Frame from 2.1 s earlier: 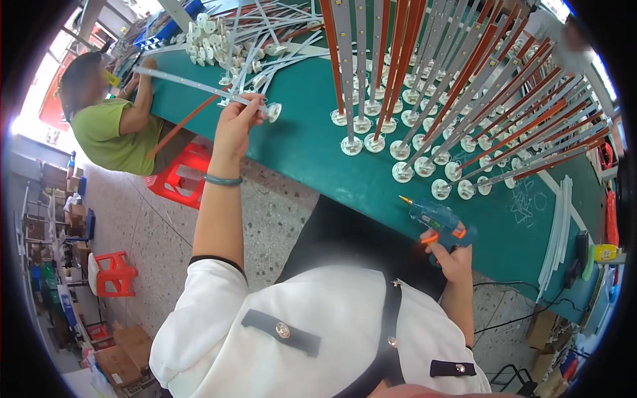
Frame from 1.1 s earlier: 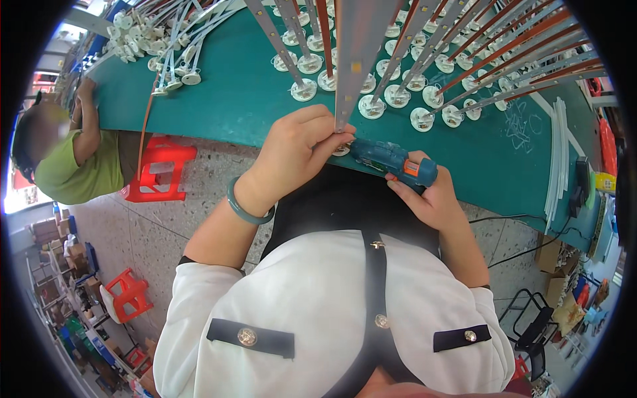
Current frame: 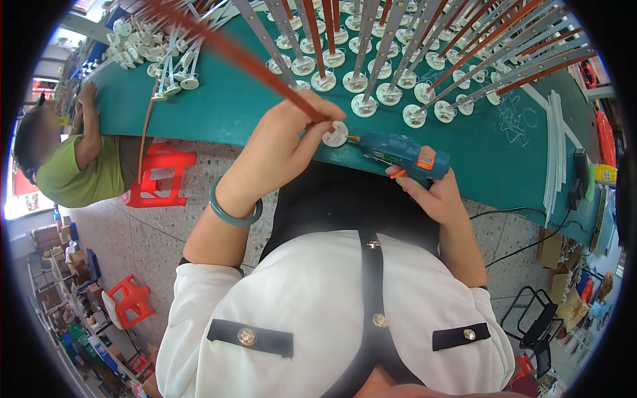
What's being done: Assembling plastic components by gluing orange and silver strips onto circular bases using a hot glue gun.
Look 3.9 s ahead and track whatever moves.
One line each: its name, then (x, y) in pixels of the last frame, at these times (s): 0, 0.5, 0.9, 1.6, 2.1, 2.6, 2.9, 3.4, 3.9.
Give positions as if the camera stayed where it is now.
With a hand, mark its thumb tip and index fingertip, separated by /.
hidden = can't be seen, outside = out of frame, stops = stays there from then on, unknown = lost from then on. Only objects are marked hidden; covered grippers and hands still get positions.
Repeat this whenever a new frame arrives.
blue hot glue gun: (403, 155) (387, 154) (387, 153) (391, 153) (413, 156) (415, 148) (418, 149) (426, 158) (509, 178)
orange and silver strip on round base: (249, 65) (308, 59) (314, 58) (306, 55) (182, 61) (219, 32) (206, 47) (182, 48) (448, 32)
left hand: (328, 126)/(339, 119) (330, 126)/(343, 112) (328, 127)/(342, 116) (329, 125)/(343, 115) (267, 111)/(275, 96) (259, 69)/(262, 58) (255, 84)/(235, 59) (234, 95)/(232, 94) (430, 142)/(438, 138)
right hand: (398, 180)/(402, 166) (386, 176)/(392, 164) (383, 175)/(392, 162) (388, 174)/(397, 160) (401, 179)/(407, 165) (406, 172)/(408, 163) (409, 172)/(408, 154) (424, 183)/(425, 165) (515, 185)/(509, 187)

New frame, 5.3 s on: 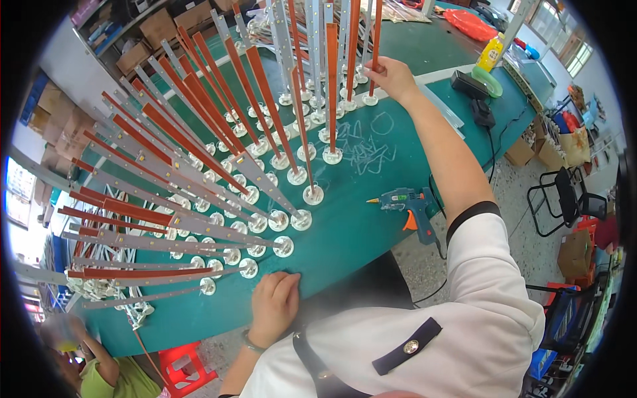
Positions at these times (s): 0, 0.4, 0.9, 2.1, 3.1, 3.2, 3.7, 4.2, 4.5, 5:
orange and silver strip on round base: (332, 90) (332, 90) (332, 90) (332, 90) (394, 58) (406, 50) (387, 52) hidden hidden hidden
orange and silver strip on round base: (303, 129) (303, 129) (303, 129) (303, 129) (303, 129) (303, 129) (303, 129) (303, 129) (270, 156) (416, 62)
orange and silver strip on round base: (267, 185) (267, 185) (267, 185) (267, 185) (267, 185) (267, 185) (267, 185) (267, 185) (272, 161) (409, 57)
right hand: (365, 71)/(369, 65) (412, 100)/(428, 86) (385, 82)/(396, 64) (396, 63)/(403, 55) (374, 100)/(377, 98) (382, 85)/(383, 83) (374, 83)/(381, 71) (321, 205)/(291, 168) (300, 210)/(295, 201) (393, 81)/(397, 83)

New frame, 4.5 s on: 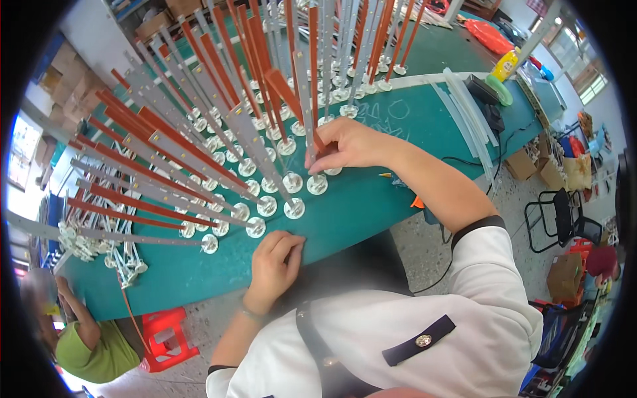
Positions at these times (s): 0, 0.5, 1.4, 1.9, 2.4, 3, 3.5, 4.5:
orange and silver strip on round base: (299, 111) (435, 57) (428, 51) (424, 41) stops
orange and silver strip on round base: (307, 109) (429, 51) (409, 40) stops
orange and silver strip on round base: (261, 154) (261, 154) (261, 154) (261, 154) (261, 154) (261, 154) (314, 127) (450, 61)
orange and silver strip on round base: (261, 127) (261, 127) (261, 127) (261, 127) (261, 127) (261, 127) (303, 142) (440, 55)
right hand: (316, 172)/(312, 163) (412, 72)/(415, 74) (412, 58)/(414, 60) (412, 63)/(413, 60) (413, 71)/(418, 66) (314, 197)/(290, 149) (308, 189)/(306, 184) (426, 70)/(432, 68)

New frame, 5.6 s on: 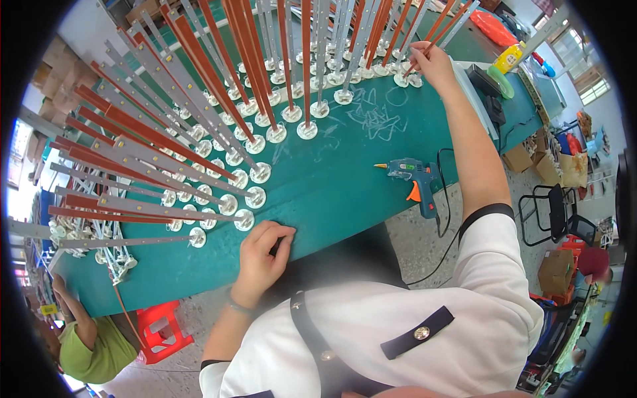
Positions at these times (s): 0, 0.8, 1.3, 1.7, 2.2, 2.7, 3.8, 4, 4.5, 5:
orange and silver strip on round base: (169, 212) (169, 212) (277, 228) (411, 59) (399, 43) (405, 45) (391, 63) (394, 58) (392, 48) (406, 42)
orange and silver strip on round base: (189, 172) (189, 172) (194, 225) (391, 53) (385, 41) stops
left hand: (287, 236)/(290, 232) (284, 245)/(283, 242) (260, 225)/(256, 222) (289, 239)/(290, 234) stops
right hand: (407, 49)/(411, 46) (267, 191)/(242, 158) (264, 229)/(259, 218) (377, 81)/(386, 84) (368, 62)/(380, 65) (375, 57)/(384, 59) (366, 69)/(375, 69) (369, 68)/(377, 73) (369, 60)/(378, 67) (382, 52)/(388, 60)

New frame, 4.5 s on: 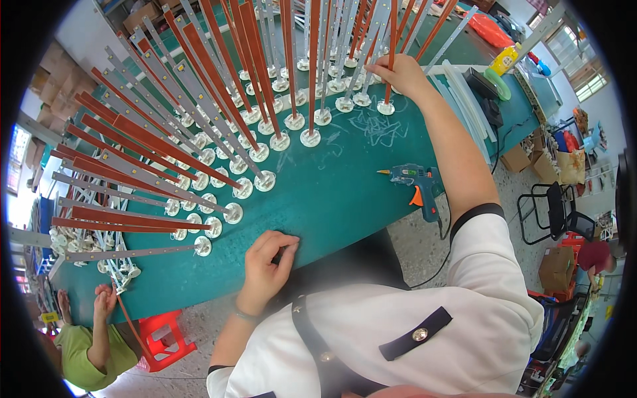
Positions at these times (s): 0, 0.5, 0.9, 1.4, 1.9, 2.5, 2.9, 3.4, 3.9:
orange and silver strip on round base: (391, 55) (405, 48) (401, 45) (406, 45) hidden hidden hidden hidden hidden
orange and silver strip on round base: (134, 253) (134, 253) (134, 253) (134, 253) (134, 253) (134, 253) (128, 235) (146, 255) (160, 274)
orange and silver strip on round base: (142, 220) (142, 220) (142, 220) (142, 220) (142, 220) (142, 220) (142, 220) (127, 221) (152, 231)
orange and silver strip on round base: (167, 186) (167, 186) (167, 186) (167, 186) (167, 186) (167, 186) (169, 189) (202, 194) (430, 78)
orange and silver strip on round base: hidden hidden hidden hidden (207, 129) (207, 129) (207, 129) (156, 206) (462, 78)
right hand: (368, 67)/(377, 73) (381, 58)/(386, 66) (374, 71)/(379, 72) (381, 77)/(386, 65) (432, 160)/(428, 146) (259, 221)/(237, 188) (214, 221)/(199, 187) (216, 236)/(218, 224) (413, 92)/(416, 93)

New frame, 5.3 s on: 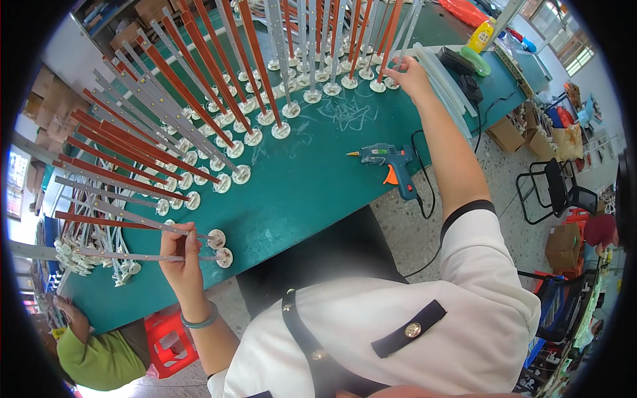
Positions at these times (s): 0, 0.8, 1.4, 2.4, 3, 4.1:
orange and silver strip on round base: (149, 257) (151, 259) (149, 263) (151, 264) (199, 236) (193, 275)
orange and silver strip on round base: (144, 219) (149, 225) (147, 242) (146, 243) (254, 214) (381, 46)
left hand: (191, 232)/(189, 226) (192, 234)/(191, 229) (191, 239)/(190, 234) (192, 243)/(192, 237) (254, 218)/(258, 210) (261, 236)/(258, 226)
right hand: (381, 70)/(393, 62) (368, 99)/(362, 90) (358, 96)/(358, 95) (424, 102)/(416, 91) (287, 201)/(285, 194) (365, 76)/(368, 73)

